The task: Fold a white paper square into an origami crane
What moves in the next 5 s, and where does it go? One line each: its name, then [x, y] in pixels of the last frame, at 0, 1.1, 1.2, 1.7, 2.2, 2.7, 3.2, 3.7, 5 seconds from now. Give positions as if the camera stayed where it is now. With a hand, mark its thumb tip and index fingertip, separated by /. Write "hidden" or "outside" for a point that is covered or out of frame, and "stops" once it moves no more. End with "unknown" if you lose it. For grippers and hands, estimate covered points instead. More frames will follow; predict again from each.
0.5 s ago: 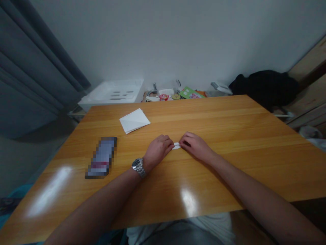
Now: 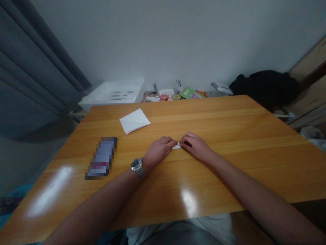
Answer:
left hand: [174, 148]/[176, 147] [174, 145]/[177, 143] [174, 145]/[177, 143] [175, 145]/[177, 145] [174, 145]/[174, 145] [177, 149]/[176, 147] [179, 154]/[178, 144] [179, 155]/[180, 144] [179, 150]/[180, 145]
right hand: [181, 144]/[182, 146] [181, 147]/[177, 145] [181, 146]/[177, 145] [181, 143]/[180, 145] [180, 144]/[179, 145] [181, 145]/[179, 145] [183, 148]/[177, 142] [181, 154]/[176, 140] [180, 145]/[179, 140]

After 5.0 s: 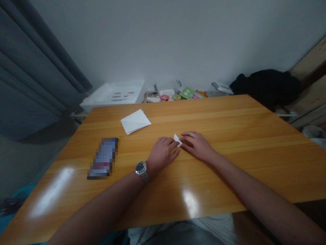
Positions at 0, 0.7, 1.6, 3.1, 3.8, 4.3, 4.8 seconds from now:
left hand: [180, 150]/[181, 146] [176, 145]/[174, 140] [178, 147]/[175, 141] [177, 147]/[176, 146] [178, 149]/[177, 146] [178, 150]/[177, 148] [178, 150]/[175, 149]
right hand: [181, 145]/[180, 140] [179, 146]/[178, 140] [181, 145]/[179, 143] [182, 145]/[179, 146] [181, 150]/[177, 149] stops

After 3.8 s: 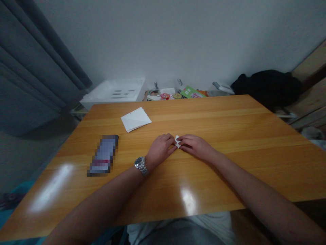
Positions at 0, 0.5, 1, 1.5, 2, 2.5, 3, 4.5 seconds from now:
left hand: [178, 147]/[176, 145] [178, 148]/[177, 146] [178, 149]/[175, 148] [177, 153]/[177, 147] [178, 154]/[178, 147] [181, 156]/[180, 146] [175, 148]/[174, 147] [176, 144]/[173, 143]

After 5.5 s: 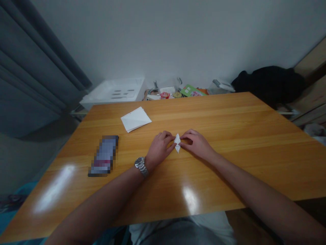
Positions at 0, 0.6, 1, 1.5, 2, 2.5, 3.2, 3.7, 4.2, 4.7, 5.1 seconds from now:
left hand: [176, 143]/[177, 140] [177, 145]/[176, 140] [176, 144]/[176, 141] [175, 143]/[175, 144] [176, 144]/[176, 143] [177, 147]/[178, 147] [174, 151]/[180, 148] [172, 150]/[179, 147] [171, 152]/[179, 147] [175, 147]/[179, 145] [175, 146]/[177, 142]
right hand: [180, 143]/[180, 140] [180, 143]/[181, 138] [180, 144]/[181, 140] [180, 143]/[181, 143] [179, 145]/[180, 144] [179, 147]/[178, 147] [180, 149]/[179, 149] [182, 153]/[179, 148] [182, 149]/[180, 150] [179, 146]/[182, 142] [179, 147]/[182, 142]

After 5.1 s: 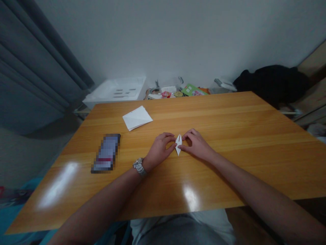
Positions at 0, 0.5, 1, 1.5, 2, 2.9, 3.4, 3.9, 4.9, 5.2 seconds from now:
white folded paper origami crane: [179, 144] [179, 143] [181, 147] [183, 145] [182, 145] [185, 148] [186, 147] [186, 144] stops
right hand: [179, 146]/[183, 140] [179, 145]/[180, 145] [180, 147]/[181, 149] [182, 143]/[179, 146] [180, 144]/[181, 148] [180, 146]/[181, 149] [180, 145]/[180, 146] [180, 141]/[180, 140] stops

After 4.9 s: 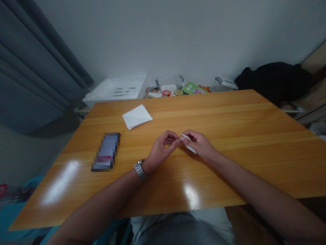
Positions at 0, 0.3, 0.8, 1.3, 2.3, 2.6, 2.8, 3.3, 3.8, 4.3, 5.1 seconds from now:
white folded paper origami crane: [188, 143] [188, 143] [183, 143] [179, 138] [175, 134] [176, 135] [178, 136] [180, 138] [178, 136] [179, 135] [182, 139]
left hand: [180, 141]/[177, 139] [179, 140]/[177, 140] [177, 138]/[176, 139] [174, 135]/[174, 138] [174, 135]/[170, 139] [176, 139]/[175, 138] [175, 139]/[178, 131] [177, 138]/[174, 144] [172, 134]/[169, 141] [171, 134]/[169, 141] [170, 132]/[169, 128]
right hand: [181, 139]/[182, 140] [181, 138]/[182, 139] [180, 141]/[179, 136] [180, 141]/[180, 140] [180, 140]/[182, 142] [181, 138]/[182, 139] [182, 137]/[182, 139] [182, 136]/[183, 139] [185, 134]/[186, 137] [187, 133]/[188, 137] [186, 137]/[186, 137]

